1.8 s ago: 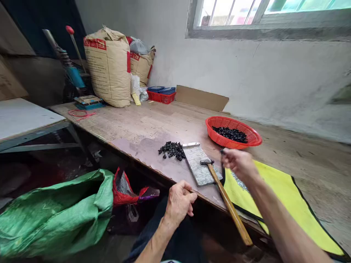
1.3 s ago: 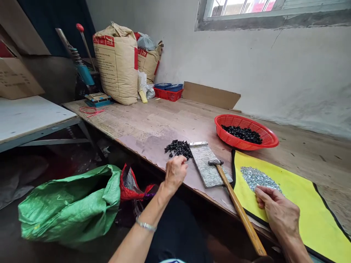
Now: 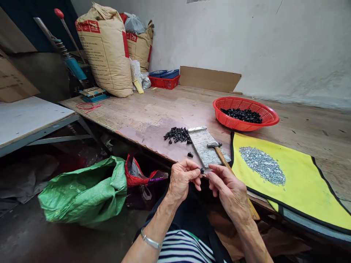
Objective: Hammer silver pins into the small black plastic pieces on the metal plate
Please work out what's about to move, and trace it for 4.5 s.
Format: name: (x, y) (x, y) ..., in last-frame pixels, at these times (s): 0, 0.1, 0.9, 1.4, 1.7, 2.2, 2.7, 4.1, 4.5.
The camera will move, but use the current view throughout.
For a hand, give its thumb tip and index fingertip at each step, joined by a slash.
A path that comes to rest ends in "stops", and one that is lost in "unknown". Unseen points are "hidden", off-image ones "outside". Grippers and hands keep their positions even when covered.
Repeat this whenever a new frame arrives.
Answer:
small black plastic piece: (202, 171) (204, 175) (209, 194) (211, 206) (203, 190) (204, 168) (209, 177) (215, 186) (215, 192)
left hand: (202, 170)/(199, 170) (203, 174)/(201, 174) (207, 188)/(205, 191) (212, 208)/(212, 203) (205, 191)/(199, 187) (209, 171)/(200, 167) (214, 180)/(206, 177) (219, 190)/(212, 186) (218, 191)/(211, 189)
right hand: (208, 172)/(207, 167) (210, 173)/(207, 170) (212, 189)/(208, 189) (235, 198)/(228, 194) (267, 171)/(267, 174) (273, 169)/(269, 170) (216, 175)/(214, 174) (218, 185)/(220, 187) (217, 187)/(217, 190)

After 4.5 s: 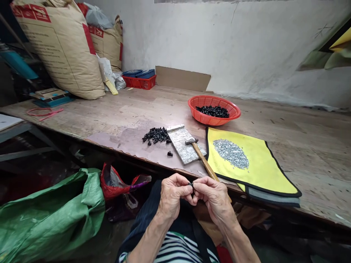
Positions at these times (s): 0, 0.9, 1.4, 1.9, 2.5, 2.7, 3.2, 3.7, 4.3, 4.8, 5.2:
wooden-handled hammer: (205, 162) (206, 165) (205, 166) (200, 162) (197, 165) (207, 159) (195, 164) (208, 158) (196, 164) (198, 161) (196, 166)
small black plastic piece: (192, 187) (183, 157) (178, 151) (179, 154) (178, 155) (179, 156) (179, 156) (179, 156) (179, 155) (176, 173) (183, 188)
left hand: (194, 186)/(189, 185) (187, 157)/(179, 157) (180, 152)/(175, 150) (180, 157)/(177, 154) (179, 158)/(177, 155) (180, 158)/(177, 156) (180, 158)/(177, 155) (180, 158)/(177, 155) (180, 158)/(177, 155) (178, 177)/(173, 178) (182, 191)/(181, 195)
right hand: (193, 182)/(195, 185) (203, 162)/(205, 164) (199, 164)/(203, 164) (202, 167)/(202, 167) (202, 169)/(199, 164) (204, 167)/(202, 156) (202, 168)/(198, 158) (204, 168)/(204, 154) (200, 170)/(197, 160) (198, 161)/(197, 161) (185, 192)/(184, 183)

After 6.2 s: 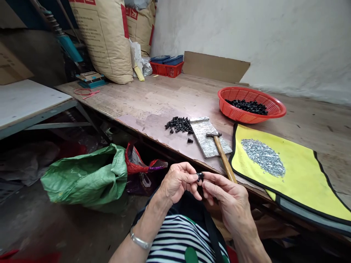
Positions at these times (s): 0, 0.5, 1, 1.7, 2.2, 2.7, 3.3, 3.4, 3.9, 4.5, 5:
small black plastic piece: (190, 141) (190, 141) (190, 141) (190, 141) (190, 137) (204, 161) (204, 169) (203, 170) (201, 170) (202, 176) (203, 173)
tiny silver pin: hidden hidden hidden hidden hidden (217, 169) (205, 165) (205, 165) (203, 166) hidden hidden
left hand: (199, 178)/(195, 176) (202, 184)/(199, 181) (198, 176)/(194, 174) (186, 142)/(186, 139) (189, 140)/(192, 140) (206, 154)/(203, 158) (207, 162)/(203, 167) (206, 162)/(203, 167) (204, 163)/(201, 169) (204, 167)/(202, 172) (206, 169)/(202, 170)
right hand: (204, 181)/(201, 175) (200, 178)/(202, 186) (259, 106)/(256, 109) (264, 157)/(263, 162) unknown

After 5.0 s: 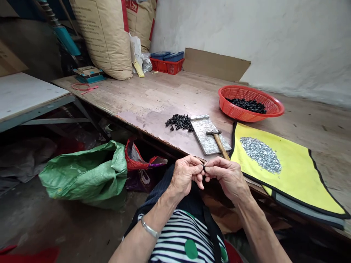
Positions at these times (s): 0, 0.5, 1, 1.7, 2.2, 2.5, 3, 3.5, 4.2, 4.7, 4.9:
wooden-handled hammer: (224, 153) (224, 153) (225, 156) (231, 151) (225, 152) (242, 147) (221, 156) (233, 153) (226, 156) stops
small black plastic piece: (203, 169) (205, 169) (202, 158) (202, 142) (202, 141) (202, 141) (201, 141) (202, 141) (200, 154) (202, 172) (200, 176)
left hand: (207, 165)/(203, 166) (207, 167)/(202, 166) (204, 157)/(198, 157) (205, 141)/(199, 141) (202, 143)/(200, 141) (202, 142)/(200, 141) (202, 142)/(199, 141) (202, 142)/(199, 141) (198, 154)/(195, 155) (199, 169)/(197, 172) (198, 171)/(195, 173)
right hand: (206, 169)/(207, 168) (205, 168)/(207, 167) (222, 155)/(225, 155) (225, 157)/(229, 164) (228, 158)/(225, 157) (235, 155)/(232, 150) (228, 158)/(227, 157) (226, 159)/(227, 153) (224, 157)/(224, 159) (203, 173)/(198, 170) (203, 176)/(198, 173)

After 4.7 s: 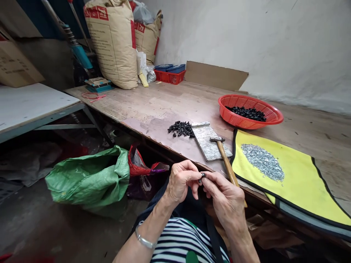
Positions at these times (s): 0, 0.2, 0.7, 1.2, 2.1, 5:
left hand: (200, 174)/(198, 176) (199, 176)/(197, 178) (201, 175)/(196, 178) (200, 175)/(196, 180) (191, 165)/(188, 171) (195, 175)/(194, 175)
right hand: (204, 178)/(200, 175) (204, 180)/(199, 177) (206, 181)/(199, 179) (201, 175)/(200, 184) unknown

